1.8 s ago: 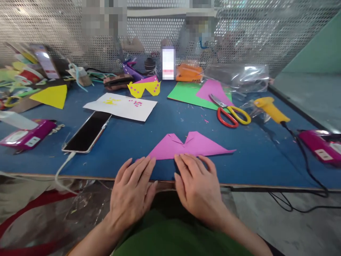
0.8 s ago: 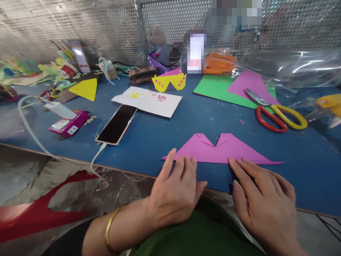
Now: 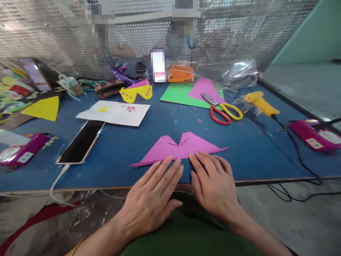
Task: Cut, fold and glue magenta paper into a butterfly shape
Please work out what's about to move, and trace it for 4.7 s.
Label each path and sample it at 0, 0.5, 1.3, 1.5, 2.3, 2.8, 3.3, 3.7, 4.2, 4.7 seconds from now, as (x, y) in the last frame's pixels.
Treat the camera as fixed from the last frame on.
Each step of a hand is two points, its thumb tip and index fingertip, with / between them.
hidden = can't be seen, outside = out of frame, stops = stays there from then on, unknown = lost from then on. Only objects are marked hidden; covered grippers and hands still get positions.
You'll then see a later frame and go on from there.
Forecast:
left hand: (179, 198)/(180, 171) (198, 192)/(191, 160) (196, 191)/(192, 160) (196, 190)/(190, 161) (151, 209)/(139, 165) (190, 194)/(184, 164) (187, 187)/(185, 159) (192, 186)/(187, 157) (191, 185)/(188, 159) (181, 191)/(177, 161)
right hand: (193, 170)/(189, 156) (208, 165)/(205, 150) (200, 178)/(196, 152) (195, 175)/(190, 152) (199, 170)/(193, 157) (197, 171)/(191, 156) (191, 172)/(188, 154) (218, 162)/(217, 146) (218, 167)/(221, 145) (193, 172)/(188, 155)

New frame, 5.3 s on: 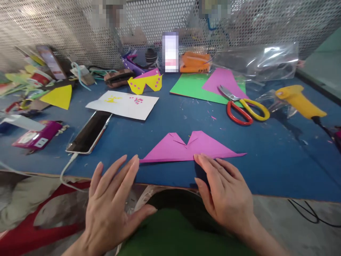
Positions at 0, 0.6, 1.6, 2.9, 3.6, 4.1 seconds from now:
left hand: (154, 199)/(141, 162) (199, 190)/(198, 161) (194, 194)/(189, 164) (198, 191)/(195, 160) (165, 166)/(173, 158) (171, 162)/(175, 158)
right hand: (199, 176)/(197, 157) (215, 174)/(213, 154) (199, 177)/(197, 157) (222, 169)/(219, 152) (238, 162)/(233, 151) (221, 160)/(211, 157)

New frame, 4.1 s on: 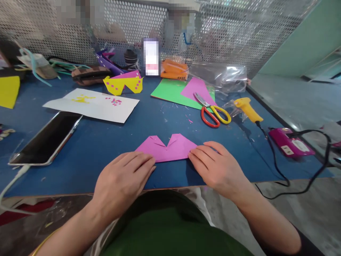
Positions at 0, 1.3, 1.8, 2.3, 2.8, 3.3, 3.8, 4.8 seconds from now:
left hand: (152, 166)/(156, 162) (165, 162)/(166, 168) (165, 157)/(168, 165) (163, 158)/(163, 166) (170, 159)/(170, 165) (169, 159)/(169, 165) (170, 160)/(174, 163) (192, 186)/(188, 166)
right hand: (196, 160)/(189, 158) (184, 165)/(177, 167) (182, 162)/(179, 167) (180, 160)/(181, 166) (183, 161)/(183, 167) (195, 161)/(195, 167) (195, 160)/(193, 164) (201, 161)/(201, 166)

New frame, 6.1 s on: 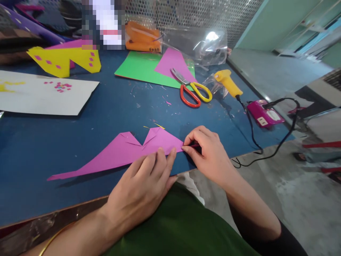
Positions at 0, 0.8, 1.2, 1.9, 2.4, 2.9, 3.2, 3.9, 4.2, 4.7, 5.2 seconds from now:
left hand: (173, 174)/(175, 150) (172, 174)/(176, 150) (171, 174)/(175, 153) (172, 175)/(172, 152) (164, 178)/(168, 155) (151, 181)/(147, 159) (145, 182)/(148, 160) (124, 161)/(125, 167) (126, 158)/(123, 166) (123, 159)/(120, 168) (108, 161)/(108, 170)
right hand: (185, 145)/(186, 148) (191, 141)/(192, 144) (187, 162)/(179, 154) (185, 170)/(186, 147) (169, 185)/(168, 155) (157, 182)/(158, 156) (146, 192)/(147, 163) (140, 194)/(142, 162) (140, 191)/(143, 162) (126, 196)/(132, 165) (127, 193)/(130, 164)

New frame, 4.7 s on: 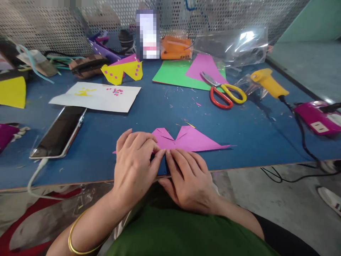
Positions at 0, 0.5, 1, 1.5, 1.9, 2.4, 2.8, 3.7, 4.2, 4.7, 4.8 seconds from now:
left hand: (161, 147)/(158, 154) (150, 147)/(149, 154) (150, 147)/(148, 155) (145, 147)/(144, 153) (143, 147)/(140, 155) (141, 148)/(138, 156) (135, 149)/(132, 158) (129, 150)/(128, 158) (128, 151)/(124, 159) (120, 170)/(133, 154) (130, 177)/(140, 156)
right hand: (163, 177)/(167, 154) (163, 175)/(166, 153) (162, 174)/(164, 153) (153, 177)/(155, 156) (152, 177)/(155, 155) (150, 178)/(151, 155) (151, 176)/(153, 154) (141, 180)/(142, 157) (143, 179)/(142, 157) stops

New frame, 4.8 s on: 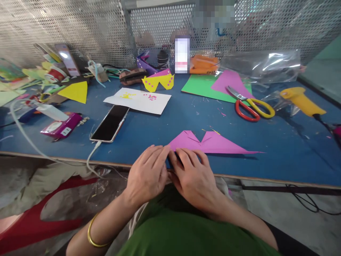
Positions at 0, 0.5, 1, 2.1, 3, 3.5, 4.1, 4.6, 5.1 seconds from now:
left hand: (162, 165)/(171, 149) (181, 173)/(178, 149) (176, 171)/(165, 148) (205, 179)/(199, 152) (200, 170)/(201, 152) (169, 167)/(166, 145) (206, 180)/(204, 156) (207, 174)/(208, 151) (210, 173)/(209, 152)
right hand: (171, 169)/(169, 151) (198, 172)/(201, 153) (199, 170)/(202, 153) (225, 166)/(224, 148) (204, 171)/(206, 151) (207, 169)/(207, 152) (208, 170)/(206, 153) (242, 163)/(236, 149) (259, 164)/(257, 148)

